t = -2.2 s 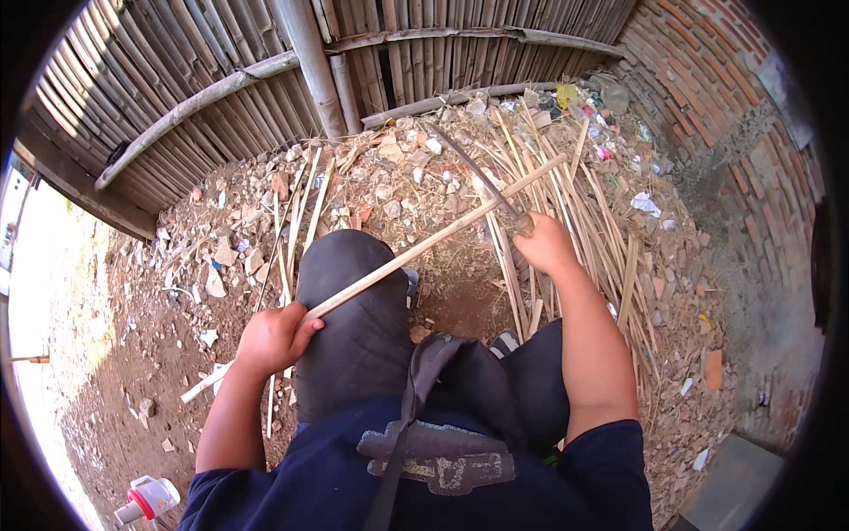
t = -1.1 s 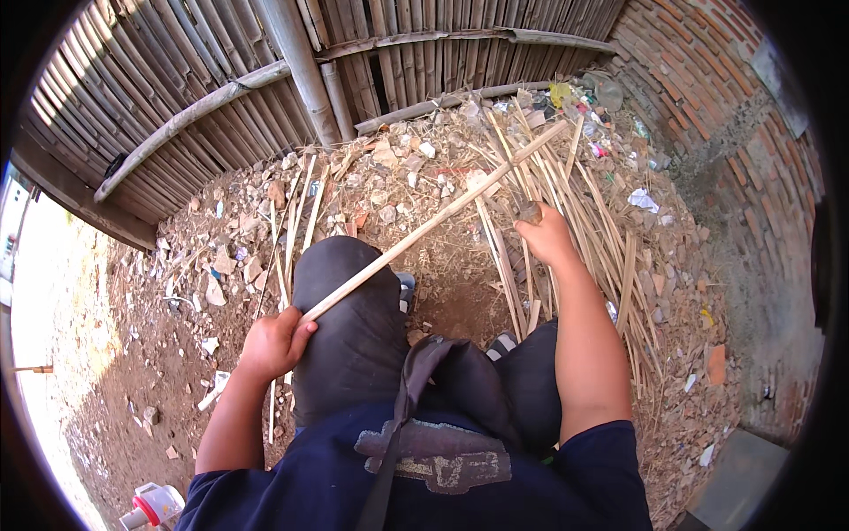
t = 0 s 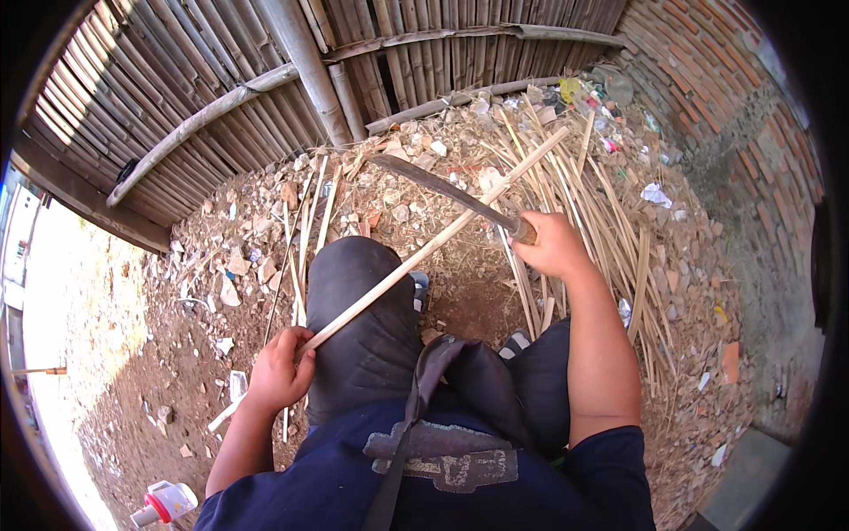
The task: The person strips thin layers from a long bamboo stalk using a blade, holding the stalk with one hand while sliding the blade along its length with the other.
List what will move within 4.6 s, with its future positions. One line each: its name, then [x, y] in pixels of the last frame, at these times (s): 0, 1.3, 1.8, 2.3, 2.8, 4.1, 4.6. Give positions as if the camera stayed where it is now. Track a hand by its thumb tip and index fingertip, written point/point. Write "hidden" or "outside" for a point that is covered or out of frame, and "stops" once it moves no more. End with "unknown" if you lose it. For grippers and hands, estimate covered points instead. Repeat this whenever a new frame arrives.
dark-bladed machete: [459, 195] [480, 183] [474, 182] [477, 179] [442, 217] [446, 187] [407, 224]
left hand: [311, 352]/[305, 341] [321, 341]/[303, 351] [319, 342]/[301, 354] [321, 342]/[302, 353] [316, 338]/[301, 353] stops
right hand: [514, 244]/[520, 235] [525, 237]/[528, 228] [526, 239]/[529, 230] [532, 236]/[537, 226] [512, 251]/[518, 240] [495, 244]/[498, 231] [492, 249]/[494, 234]

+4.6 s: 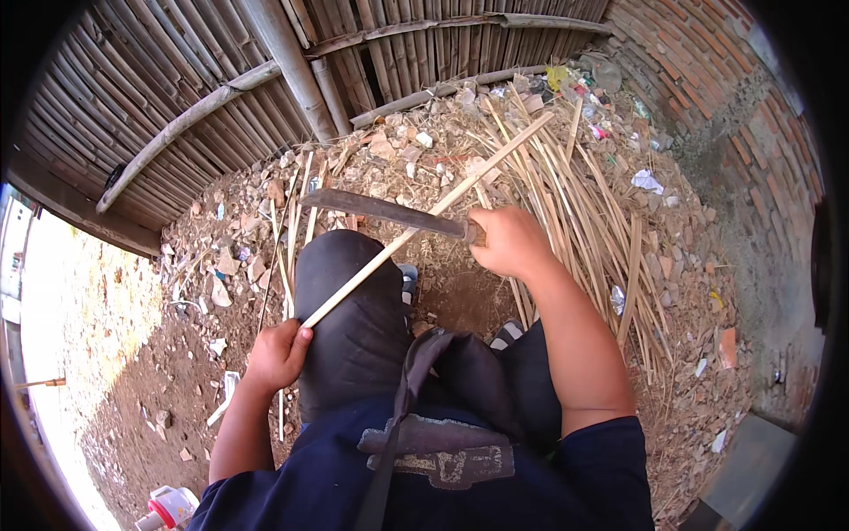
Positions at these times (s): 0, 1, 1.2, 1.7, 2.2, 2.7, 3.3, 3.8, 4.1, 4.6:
long pale bamboo strip: [375, 263] [381, 262] [380, 265] [384, 257] [397, 257] [394, 233] [373, 265] [370, 245] [371, 254] [380, 251]
dark-bladed machete: [398, 215] [503, 135] [423, 202] [416, 206] [421, 232] [463, 169] [423, 211] [539, 119] [432, 188] [400, 234]
left hand: [310, 326]/[296, 341] [315, 324]/[300, 337] [314, 326]/[297, 341] [314, 327]/[296, 341] [311, 332]/[293, 343] [305, 330]/[288, 341] [281, 347]/[266, 358] [289, 350]/[277, 353] [291, 342]/[288, 349] [300, 344]/[294, 352]
right hand: [485, 239]/[487, 224] [522, 213]/[525, 203] [498, 237]/[497, 223] [505, 232]/[507, 217] [510, 239]/[514, 226] [534, 230]/[535, 210] [517, 241]/[511, 225] [549, 203]/[556, 190] [502, 240]/[503, 222] [477, 263]/[475, 245]

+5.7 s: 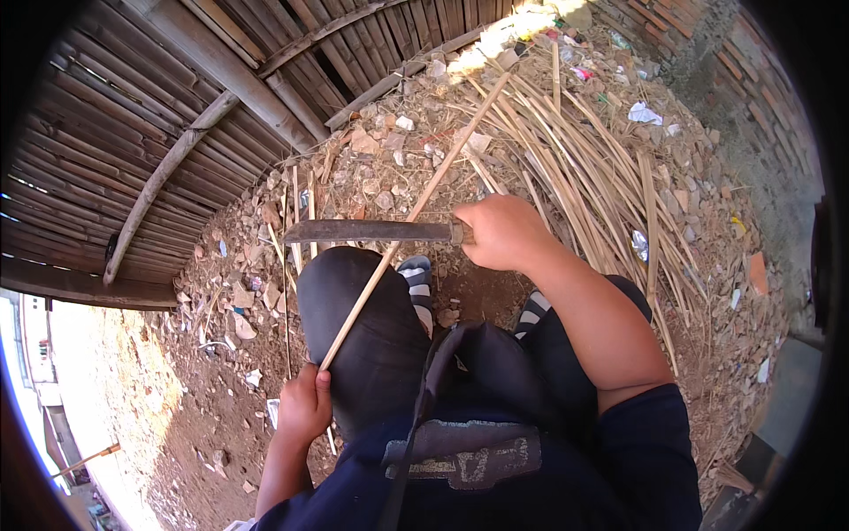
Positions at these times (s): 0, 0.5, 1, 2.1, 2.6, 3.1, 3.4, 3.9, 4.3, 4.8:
long pale bamboo strip: [379, 271] [376, 287] [375, 290] [373, 275] [378, 278] [375, 267] [370, 274] [377, 279] [386, 269] [376, 279]
dark-bladed machete: [379, 231] [439, 144] [394, 205] [412, 163] [413, 180] [429, 153] [433, 152] [405, 216] [419, 166] [461, 116]
right hand: [471, 235]/[475, 221] [496, 210]/[497, 198] [477, 229]/[478, 213] [485, 219]/[486, 200] [485, 224]/[489, 211] [489, 213]/[492, 202] [492, 208]/[491, 196] [491, 228]/[485, 206] [496, 209]/[495, 196] [511, 188]/[510, 176]

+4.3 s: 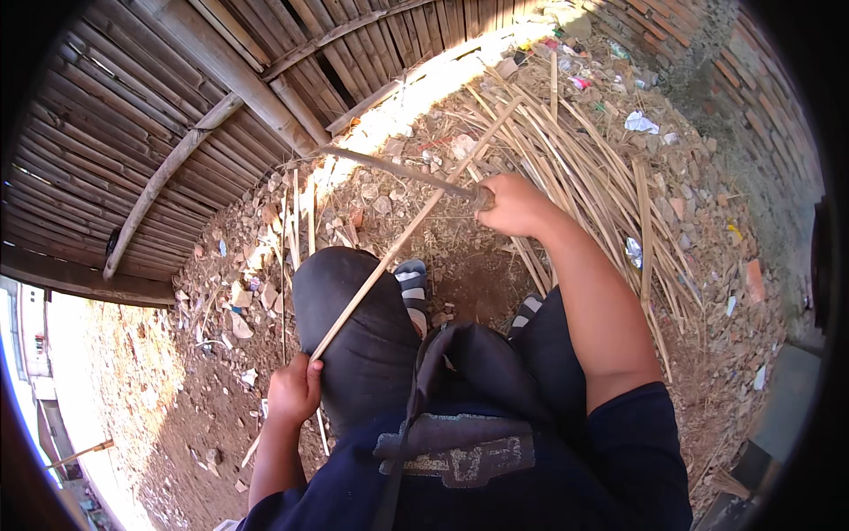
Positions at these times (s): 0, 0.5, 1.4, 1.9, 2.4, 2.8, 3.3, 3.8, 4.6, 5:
long pale bamboo strip: [377, 272] [367, 281] [370, 288] [371, 283] [379, 270] [373, 274] [369, 275] [370, 265] stops
dark-bladed machete: [409, 173] [450, 124] [418, 174] [382, 227] [375, 238] [382, 191] [398, 183] [375, 232] [374, 196] [383, 177]
right hand: [483, 213]/[482, 201] [497, 193]/[497, 182] [473, 225]/[480, 207] [467, 238]/[474, 225] [468, 233]/[466, 219] [466, 223]/[471, 210] [477, 216]/[480, 200] [464, 234]/[462, 218] [462, 218]/[460, 196] [463, 214]/[462, 198]

